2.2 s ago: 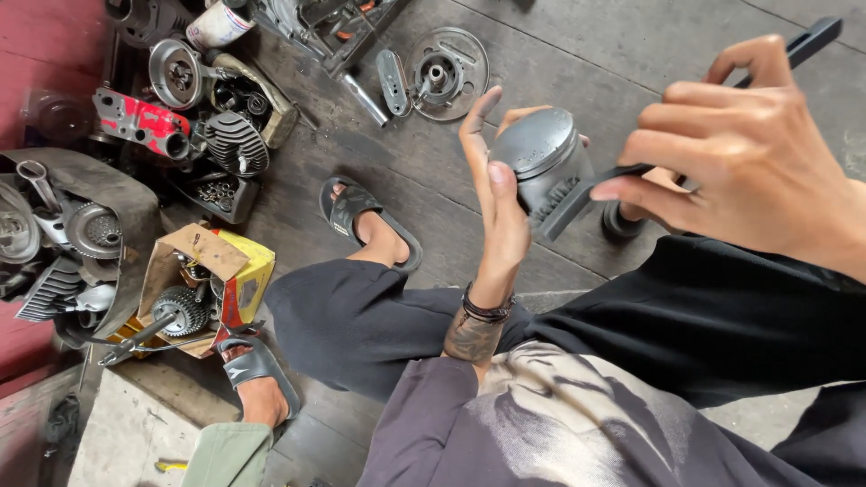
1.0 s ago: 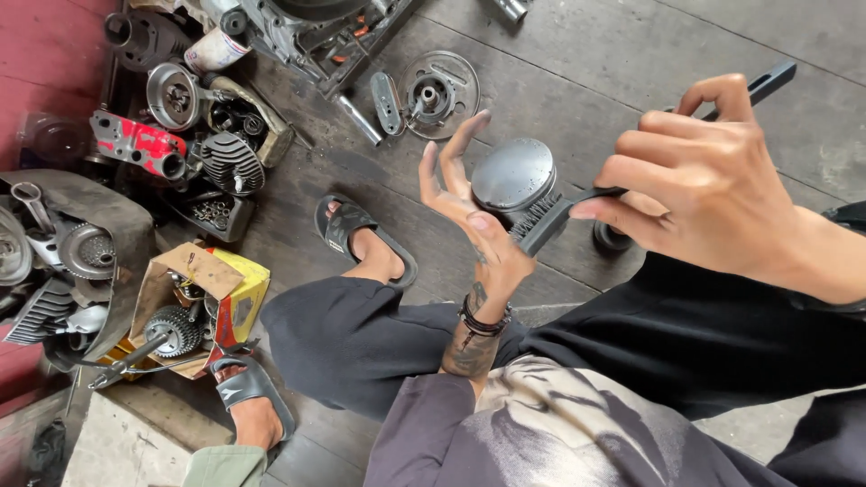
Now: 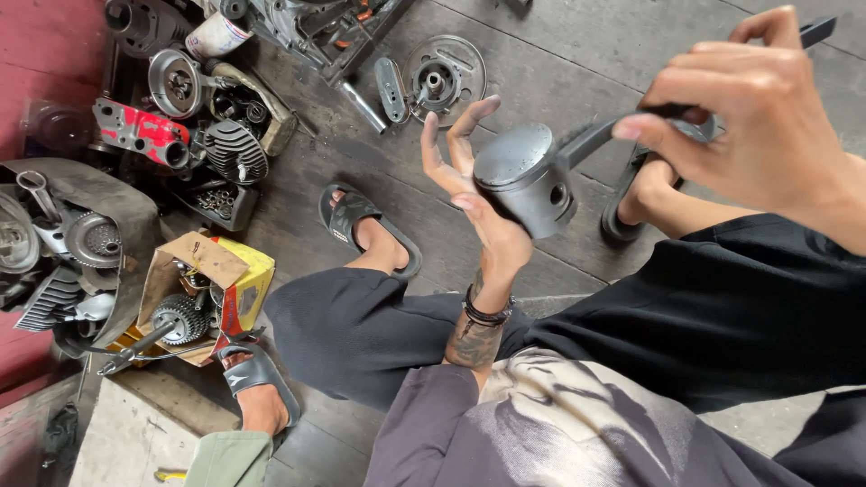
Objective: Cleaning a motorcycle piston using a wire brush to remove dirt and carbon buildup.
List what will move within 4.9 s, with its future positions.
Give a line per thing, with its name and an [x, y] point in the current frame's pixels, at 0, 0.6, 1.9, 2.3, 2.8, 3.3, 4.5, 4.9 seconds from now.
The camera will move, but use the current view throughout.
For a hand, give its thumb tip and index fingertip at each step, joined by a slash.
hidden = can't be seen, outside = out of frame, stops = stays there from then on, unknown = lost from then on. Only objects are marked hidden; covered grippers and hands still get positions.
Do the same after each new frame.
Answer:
silver metal piston: [525, 180] [535, 188] [539, 181] [548, 189] [552, 195] [545, 192] [534, 182] [519, 173]
black-handled wire brush: [683, 97] [685, 101] [705, 67] [660, 83] [641, 88] [667, 71] [678, 127] [696, 105]
left hand: [463, 196]/[436, 114] [466, 190]/[456, 109] [484, 152]/[572, 108] [480, 139]/[568, 103] [494, 182]/[557, 93] [483, 155]/[546, 93] [473, 184]/[481, 100] [468, 197]/[453, 113]
right hand: [612, 133]/[657, 142] [617, 139]/[654, 146] [673, 71]/[681, 72] [605, 146]/[601, 95] [590, 169]/[573, 114] [616, 129]/[608, 85] [598, 175]/[669, 158] [595, 166]/[667, 143]

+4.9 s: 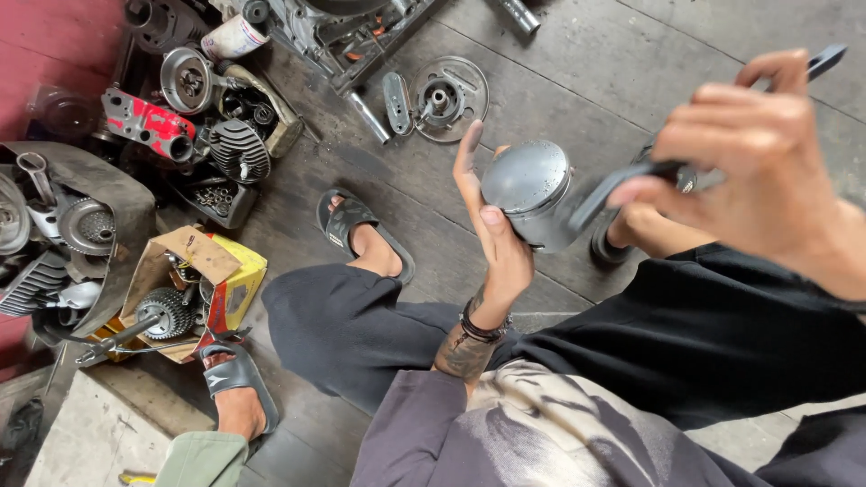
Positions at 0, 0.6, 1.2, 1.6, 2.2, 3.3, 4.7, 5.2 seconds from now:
silver metal piston: [533, 193] [527, 179] [538, 207] [548, 210] [555, 216] [541, 201] [545, 152] [620, 198]
black-handled wire brush: [697, 146] [702, 144] [689, 178] [713, 149] [705, 154] [728, 156] [777, 142] [707, 137]
left hand: [486, 210]/[474, 134] [500, 209]/[463, 143] [483, 228]/[494, 125] [494, 225]/[522, 125] [494, 176]/[577, 119] [488, 178]/[530, 109] [502, 164]/[525, 133] [583, 203]/[607, 161]
right hand: [602, 194]/[669, 179] [603, 180]/[676, 175] [590, 217]/[669, 208] [608, 200]/[675, 190] [611, 206]/[675, 193] [669, 199]/[700, 180] [692, 206]/[719, 121] [640, 191]/[646, 114]

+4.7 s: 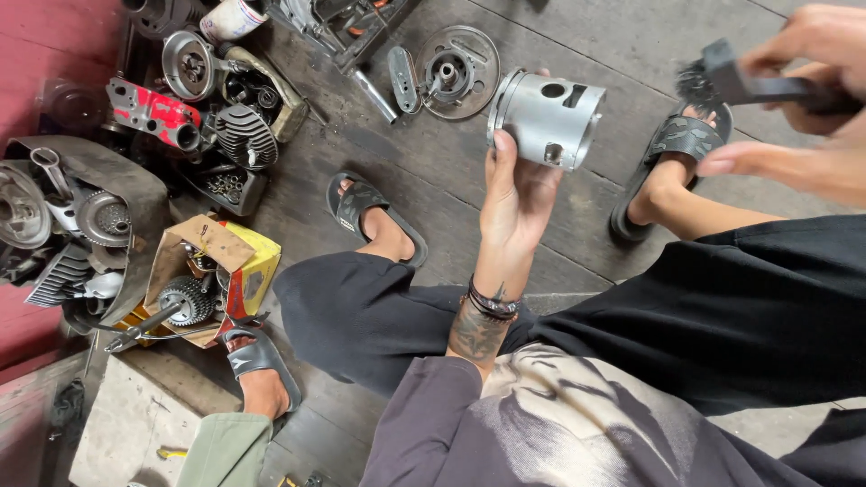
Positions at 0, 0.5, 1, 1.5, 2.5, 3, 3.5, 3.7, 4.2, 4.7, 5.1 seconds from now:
silver metal piston: [545, 120] [627, 166] [576, 154] [549, 190] [558, 68] [515, 109] [503, 63] [505, 77] [570, 79] [575, 108] [576, 87]
black-handled wire brush: [805, 92] [723, 93] [689, 175] [653, 200] [659, 104] [647, 99] [690, 48] [669, 129] [731, 76] [756, 90] [700, 163]
left hand: [499, 137]/[523, 101] [588, 174]/[614, 126] [545, 153]/[566, 69] [519, 180]/[540, 121] [605, 138]/outside [548, 131]/[515, 37] [477, 83]/[482, 6] [473, 102]/[493, 2] [519, 120]/outside [525, 116]/[582, 19] [549, 118]/[571, 28]
right hand: [707, 170]/[738, 73] [649, 158]/[654, 71] [706, 174]/[643, 167] [652, 214]/[597, 204] [637, 140]/[629, 128] [650, 121]/[650, 101] [659, 72]/[689, 68] [630, 127]/[655, 123] [696, 94]/[727, 110] [712, 108]/[755, 140] [648, 163]/[691, 173]

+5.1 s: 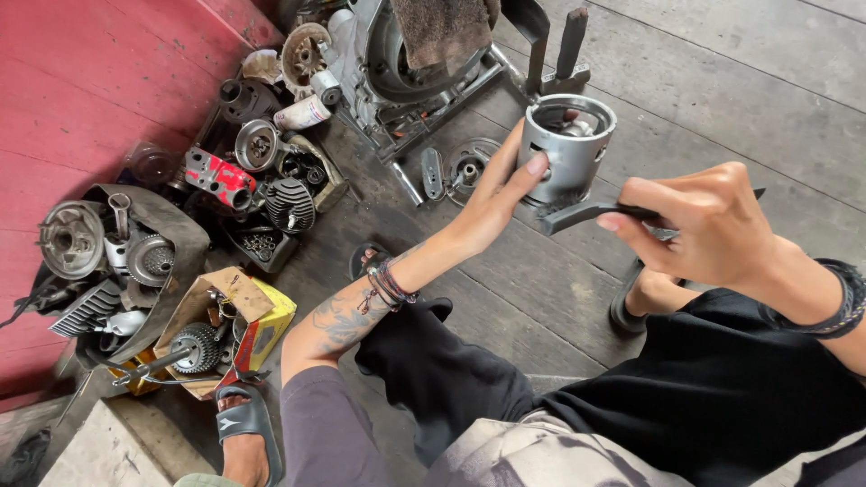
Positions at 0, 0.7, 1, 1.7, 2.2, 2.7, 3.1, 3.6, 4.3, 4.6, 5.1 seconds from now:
silver metal piston: [563, 152] [546, 161] [543, 159] [533, 181] [520, 180] [537, 168] [541, 180] [546, 172] [545, 159] [535, 143] [533, 140]
black-handled wire brush: [647, 211] [649, 197] [634, 187] [637, 160] [637, 147] [645, 182] [654, 194] [661, 181] [667, 151] [658, 121] [637, 163]
left hand: [544, 165]/[561, 118] [568, 199]/[549, 111] [549, 162]/[556, 121] [502, 146]/[565, 142] [476, 133]/[572, 111] [519, 146]/[549, 136] [525, 154]/[549, 162] [526, 148]/[552, 138] [525, 136]/[557, 117] [517, 120]/[545, 103] [529, 142]/[537, 119]
right hand: [612, 209]/[642, 218] [623, 204]/[646, 202] [605, 211]/[628, 196] [621, 183]/[635, 166] [616, 167]/[630, 156] [603, 204]/[632, 204] [622, 206]/[642, 207] [612, 196]/[638, 208] [641, 146]/[668, 177] [660, 135]/[662, 99] [616, 184]/[603, 162]

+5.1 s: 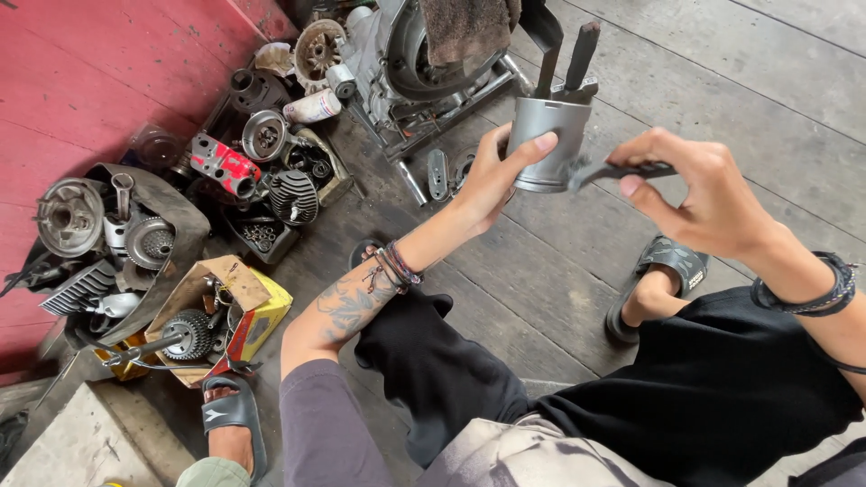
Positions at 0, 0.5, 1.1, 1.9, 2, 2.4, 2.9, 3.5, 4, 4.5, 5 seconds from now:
silver metal piston: [547, 143] [533, 149] [545, 158] [535, 162] [538, 164] [538, 157] [538, 157] [531, 167] [522, 161] stops
black-handled wire brush: [647, 169] [633, 194] [636, 179] [633, 187] [644, 183] [635, 185] [640, 195] [627, 191] [643, 171] [635, 181] [643, 175]
left hand: [544, 144]/[551, 124] [510, 123]/[545, 114] [541, 144]/[550, 123] [515, 127]/[554, 117] [516, 127]/[556, 117] [522, 135]/[541, 107] [539, 145]/[541, 121] [524, 140]/[554, 130] [513, 132]/[542, 124] [513, 133]/[542, 137] [517, 130]/[540, 129]
right hand: [625, 189]/[615, 167] [609, 200]/[600, 185] [618, 195]/[609, 179] [612, 196]/[604, 180] [620, 187]/[612, 170] [615, 189]/[607, 175] [609, 205]/[604, 198] [589, 209]/[592, 201] [597, 196]/[599, 186] [585, 202]/[586, 197] [588, 188]/[591, 190]

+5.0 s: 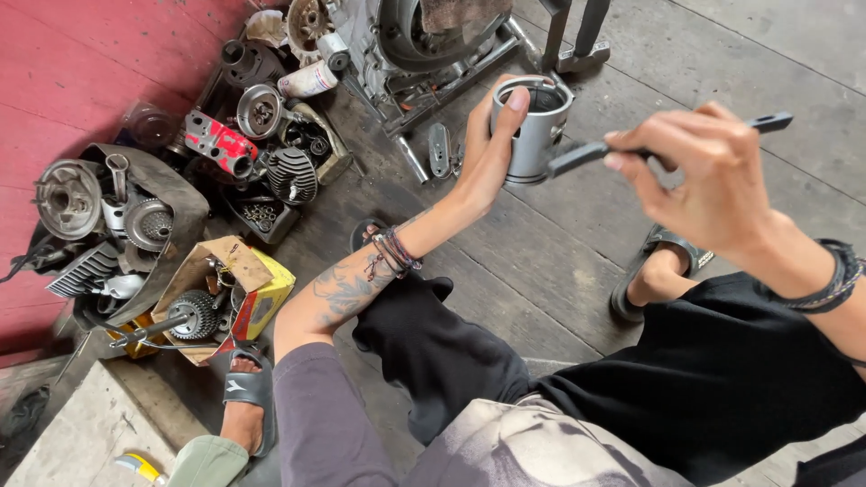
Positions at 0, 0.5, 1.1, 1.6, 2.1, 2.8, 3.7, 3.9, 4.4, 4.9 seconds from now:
silver metal piston: [530, 131] [535, 138] [533, 141] [535, 147] [544, 153] [544, 157] [542, 157] [537, 158] [531, 156] [534, 152]
black-handled wire brush: [663, 145] [656, 166] [648, 160] [652, 172] [660, 165] [649, 180] [641, 189] [641, 193] [641, 170] [621, 177]
left hand: [523, 97]/[549, 95] [505, 91]/[558, 98] [497, 85]/[569, 101] [501, 86]/[570, 107] [527, 97]/[571, 122] [528, 106]/[568, 129] [525, 101]/[570, 130] [517, 100]/[562, 123] [515, 102]/[569, 119] [528, 118]/[571, 124]
right hand: [602, 160]/[604, 162] [612, 173]/[611, 168] [619, 165]/[618, 158] [620, 175]/[619, 165] [620, 168]/[621, 164] [612, 176]/[614, 169] [606, 177]/[611, 179] [604, 186]/[609, 183] [612, 180]/[617, 172] [591, 199]/[593, 189]

